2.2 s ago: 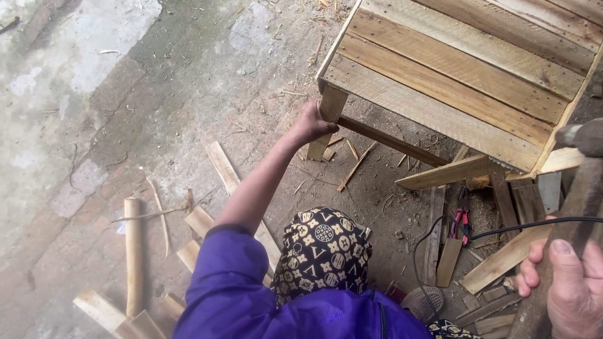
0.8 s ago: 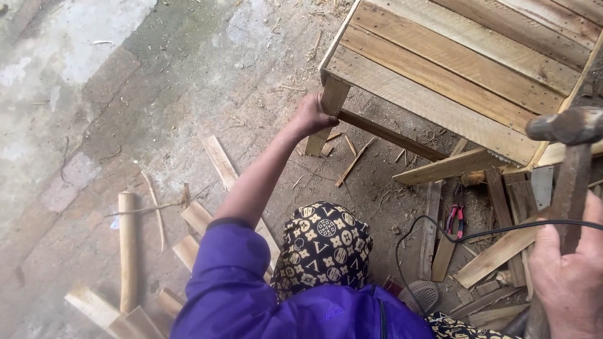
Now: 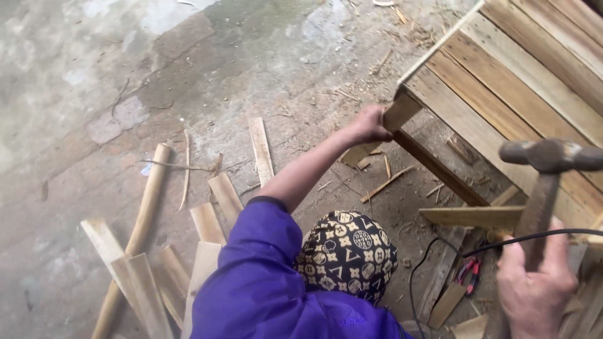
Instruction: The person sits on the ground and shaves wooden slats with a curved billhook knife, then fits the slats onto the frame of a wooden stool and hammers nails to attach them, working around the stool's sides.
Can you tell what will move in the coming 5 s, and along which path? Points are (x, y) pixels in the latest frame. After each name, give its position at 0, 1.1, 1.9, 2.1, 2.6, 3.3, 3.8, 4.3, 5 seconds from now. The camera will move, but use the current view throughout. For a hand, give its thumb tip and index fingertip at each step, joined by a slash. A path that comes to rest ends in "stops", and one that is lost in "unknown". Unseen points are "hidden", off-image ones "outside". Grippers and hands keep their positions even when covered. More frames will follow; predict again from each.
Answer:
hammer with wooden handle: (533, 231) (451, 149) (405, 255) (404, 256) (406, 270) (427, 261) (417, 258) (414, 251) (414, 251)
dark brown wooden slat: (438, 169) (427, 157) (435, 169) (452, 164) (432, 174) (432, 171) (427, 172) (444, 182) (444, 182)
left hand: (390, 136)/(392, 126) (394, 132)/(393, 122) (386, 133)/(390, 124) (390, 134)/(395, 122) (377, 143)/(384, 116) (381, 136)/(385, 121) (377, 137)/(383, 122) (378, 138)/(387, 108) (350, 166)/(345, 149)
right hand: (516, 243)/(540, 215) (445, 153)/(451, 119) (395, 245)/(405, 225) (386, 249)/(394, 229) (389, 272)/(395, 239) (420, 276)/(416, 232) (416, 246)/(412, 240) (381, 128)/(390, 124) (384, 136)/(393, 145)

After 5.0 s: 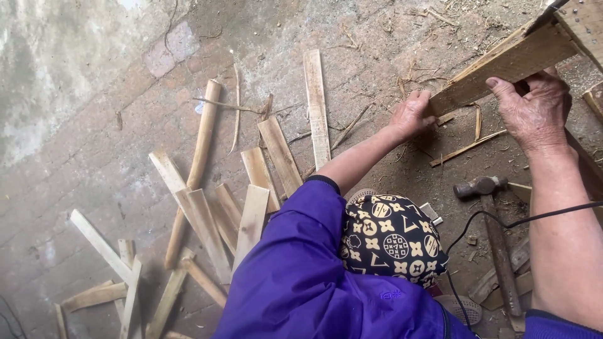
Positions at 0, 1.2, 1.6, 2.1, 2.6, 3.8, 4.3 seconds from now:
dark brown wooden slat: (577, 155) (573, 160) (573, 154) (576, 146) (563, 145) (564, 141) (584, 133)
left hand: (432, 117)/(430, 95) (434, 114)/(430, 92) (487, 99)/(478, 38) (482, 83)/(497, 59) (480, 80)/(503, 45) (474, 77)/(495, 36) (475, 84)/(496, 34)
right hand: (494, 79)/(505, 94) (490, 87)/(503, 92) (491, 79)/(505, 78) (505, 90)/(521, 72) (512, 77)/(505, 71) (527, 77)/(517, 99) (546, 82)/(541, 81)

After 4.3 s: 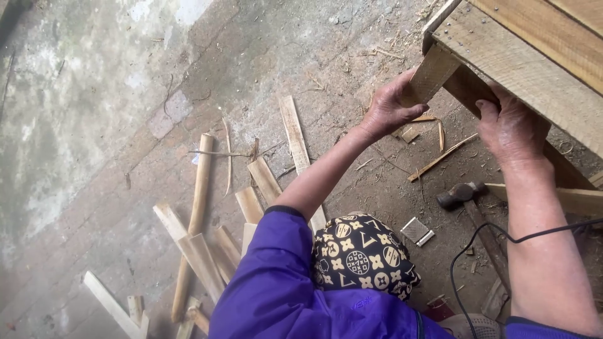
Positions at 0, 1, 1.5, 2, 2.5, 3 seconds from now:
dark brown wooden slat: (528, 137) (516, 141) (512, 137) (512, 145) (509, 139) (512, 142)
left hand: (424, 109)/(426, 67) (423, 102)/(436, 67) (421, 101)/(432, 75) (423, 100)/(429, 78) (420, 105)/(427, 63) (411, 101)/(421, 58)
right hand: (481, 98)/(477, 98) (469, 97)/(463, 120) (467, 100)/(462, 116) (459, 104)/(458, 117) (465, 107)/(459, 99) (466, 96)/(456, 100)

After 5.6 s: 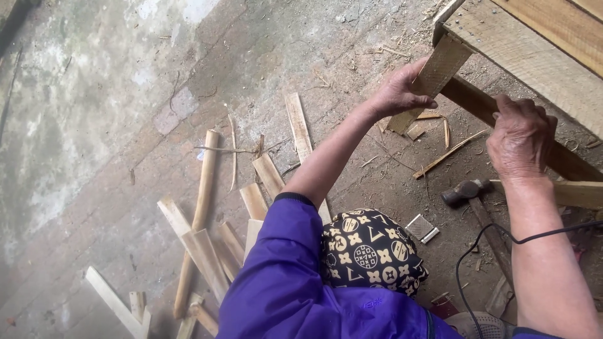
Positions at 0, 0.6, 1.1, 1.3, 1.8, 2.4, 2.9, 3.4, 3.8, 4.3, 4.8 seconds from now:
hammer with wooden handle: (492, 235) (492, 235) (492, 235) (492, 235) (492, 235) (489, 235) (514, 228) (551, 137) (535, 90) (535, 81) (523, 84)
dark brown wooden slat: (518, 130) (522, 132) (523, 131) (520, 132) (531, 135) (523, 134) (524, 133) (507, 123) (506, 121) (509, 121) (503, 120)
left hand: (433, 105)/(445, 58) (439, 101)/(447, 67) (436, 95)/(447, 64) (436, 94)/(447, 66) (440, 97)/(448, 75) (434, 101)/(446, 72) (437, 102)/(451, 69) (440, 99)/(452, 70) (441, 101)/(450, 75) (443, 101)/(444, 79) (441, 102)/(440, 80)
right hand: (496, 99)/(503, 137) (499, 98)/(496, 121) (511, 134)/(518, 104) (520, 109)/(523, 147) (518, 159)/(517, 149) (483, 234)/(489, 230) (496, 225)/(507, 213) (547, 141)/(557, 135) (527, 93)/(541, 105) (540, 90)/(544, 105) (527, 92)/(534, 97)

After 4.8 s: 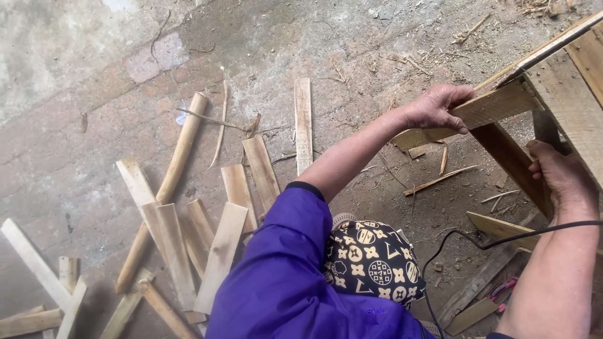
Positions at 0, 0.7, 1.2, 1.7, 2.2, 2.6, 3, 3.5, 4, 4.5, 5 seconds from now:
hammer with wooden handle: (552, 141) (535, 198) (469, 258) (435, 268) (444, 264) stops
dark brown wooden slat: (514, 165) (516, 169) (533, 166) (533, 159) (533, 159) (527, 155) (546, 167) (538, 182) (540, 172) (537, 175) (522, 189)
left hand: (465, 134)/(472, 113) (460, 132)/(480, 106) (471, 124)/(480, 105) (465, 100)/(472, 100) (460, 100)/(468, 99) (460, 102)/(467, 104) (465, 102)/(472, 99) (466, 106)/(475, 99) (463, 107)/(472, 87) (473, 129)/(463, 109) (456, 150)/(461, 139)
right hand: (536, 144)/(537, 149) (519, 190)/(532, 184) (455, 244)/(460, 243) (422, 259)/(429, 251) (459, 207)/(455, 205) (548, 141)/(511, 144) (548, 144)/(528, 141) (539, 157)/(530, 155) (574, 169)/(546, 155) (540, 184)/(544, 161) (503, 187)/(518, 165)

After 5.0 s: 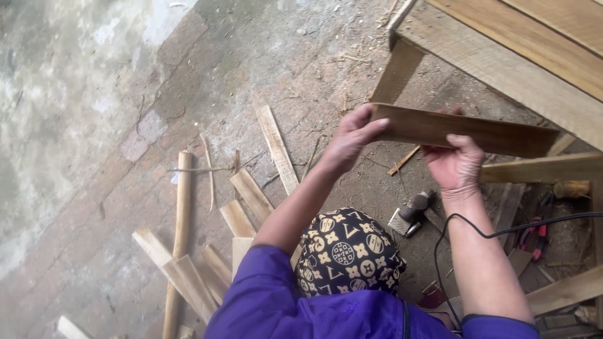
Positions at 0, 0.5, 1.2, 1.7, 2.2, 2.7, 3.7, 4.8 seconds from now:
dark brown wooden slat: (464, 131) (439, 134) (471, 130) (462, 127) (464, 129) (467, 133) (463, 134) (448, 133)
left hand: (383, 122)/(386, 110) (344, 107)/(348, 97) (390, 98)/(385, 75) (390, 97)/(377, 65) (390, 94)/(378, 62) (396, 99)/(383, 65) (396, 98)/(376, 62) (384, 97)/(375, 67)
right hand: (449, 136)/(455, 110) (486, 180)/(478, 176) (510, 170)/(499, 168) (505, 163)/(499, 163) (506, 163)/(503, 159) (508, 169)/(509, 170) (518, 172)/(544, 178) (519, 174)/(532, 172)

